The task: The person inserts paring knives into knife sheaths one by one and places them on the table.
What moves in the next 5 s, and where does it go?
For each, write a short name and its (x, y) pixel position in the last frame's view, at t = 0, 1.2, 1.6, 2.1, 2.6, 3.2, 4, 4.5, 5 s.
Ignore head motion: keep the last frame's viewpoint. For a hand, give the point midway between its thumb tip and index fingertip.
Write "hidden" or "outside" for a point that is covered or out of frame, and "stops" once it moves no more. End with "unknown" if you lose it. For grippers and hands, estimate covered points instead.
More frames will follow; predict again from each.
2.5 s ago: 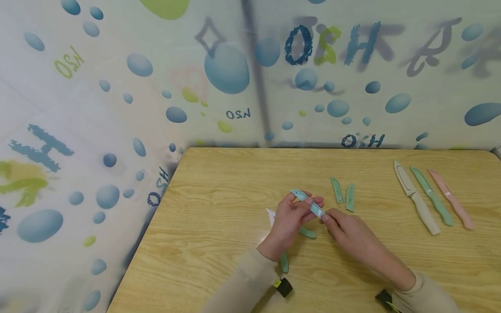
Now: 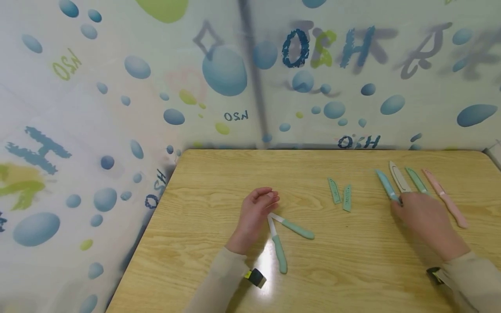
green knife sheath: (334, 190) (334, 190) (334, 190) (334, 190) (334, 190) (336, 195) (324, 179) (310, 172) (294, 176)
left hand: (268, 192) (254, 192) (266, 184) (308, 178) (326, 181) (331, 183) (316, 188) (308, 172) (295, 173)
right hand: (394, 208) (373, 202) (365, 205) (372, 207) (375, 210) (373, 210) (370, 209) (361, 211) (350, 212)

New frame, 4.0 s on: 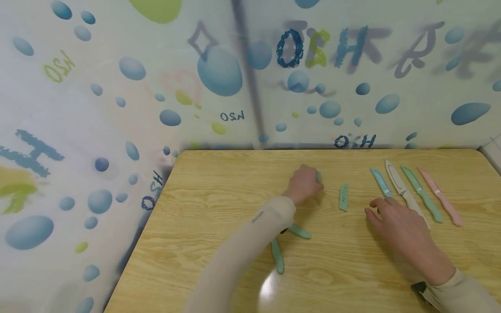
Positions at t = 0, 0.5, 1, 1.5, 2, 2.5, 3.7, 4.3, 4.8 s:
green paring knife: (294, 229) (294, 229) (294, 229) (294, 229) (294, 229) (275, 225) (307, 221) stops
green knife sheath: (319, 178) (306, 172) (290, 176) (273, 181) (262, 186) (258, 189) (264, 190) (276, 194) (279, 196)
left hand: (312, 187) (305, 172) (291, 173) (273, 174) (260, 178) (255, 181) (261, 184) (272, 188) (276, 189)
right hand: (365, 208) (357, 210) (346, 211) (318, 218) (295, 225) (286, 230) (312, 224) stops

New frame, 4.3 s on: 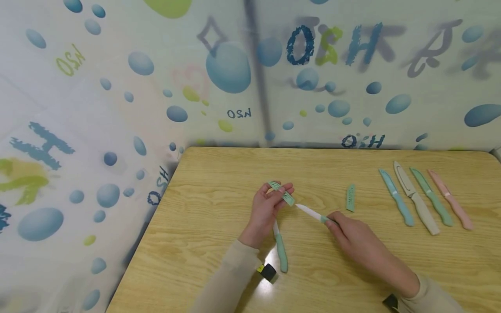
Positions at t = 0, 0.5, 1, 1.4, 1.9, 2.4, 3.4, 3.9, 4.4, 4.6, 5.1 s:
green paring knife: (324, 220) (324, 220) (325, 221) (327, 220) (328, 219) (330, 218) (331, 220) (330, 220) (329, 216) (332, 217) (370, 200)
green knife sheath: (283, 193) (286, 195) (289, 195) (292, 193) (297, 193) (303, 197) (313, 203) (312, 204) (310, 203) (314, 203) (359, 181)
left hand: (279, 186) (282, 188) (286, 189) (289, 188) (294, 187) (301, 192) (309, 198) (310, 199) (309, 199) (313, 198) (277, 185)
right hand: (321, 222) (322, 224) (323, 224) (324, 223) (325, 221) (327, 221) (326, 223) (325, 223) (329, 222) (333, 222) (366, 208)

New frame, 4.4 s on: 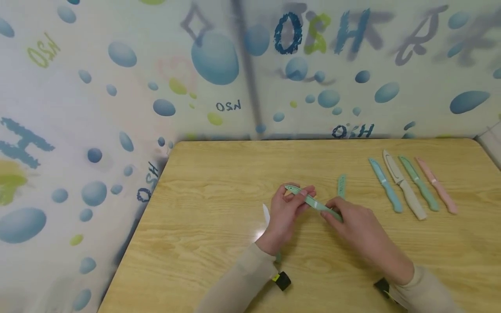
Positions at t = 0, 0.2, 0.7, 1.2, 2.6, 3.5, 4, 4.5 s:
green paring knife: (320, 207) (323, 208) (360, 190) (374, 185) stops
green knife sheath: (301, 195) (305, 194) (349, 172) (364, 170) stops
green knife sheath: (341, 187) (341, 187) (341, 187) (341, 187) (342, 183) (304, 194) (307, 196) (308, 198)
left hand: (300, 190) (304, 190) (268, 178) (248, 180) (235, 183) (264, 177) (298, 183) (304, 186)
right hand: (320, 213) (324, 213) (356, 198) (373, 193) (331, 195) (308, 200) (332, 195) (337, 199)

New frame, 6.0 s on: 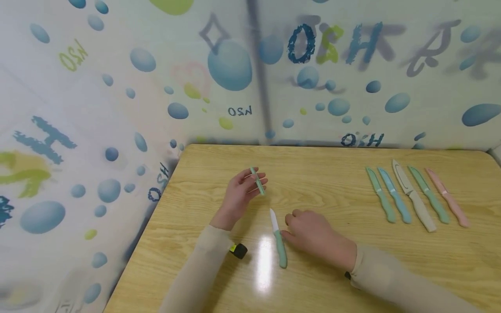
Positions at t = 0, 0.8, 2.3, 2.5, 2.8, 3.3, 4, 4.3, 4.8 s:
green paring knife: (279, 237) (281, 233) (328, 214) stops
green knife sheath: (258, 181) (248, 183) (275, 191) (280, 191) (285, 193) (289, 193) (291, 193) stops
left hand: (253, 172) (242, 174) (269, 182) (273, 182) (278, 183) (283, 184) (286, 184) stops
right hand: (284, 232) (282, 238) (324, 216) (325, 216) (324, 216) (324, 215) (323, 216) stops

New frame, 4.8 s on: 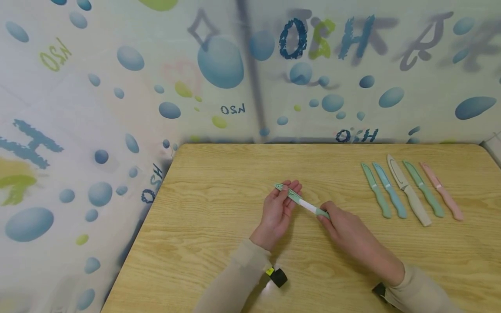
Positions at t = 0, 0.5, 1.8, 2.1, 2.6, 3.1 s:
green knife sheath: (290, 193) (290, 194) (297, 195) (299, 195) (306, 194) hidden
left hand: (284, 184) (286, 185) (294, 187) (295, 187) (298, 186) unknown

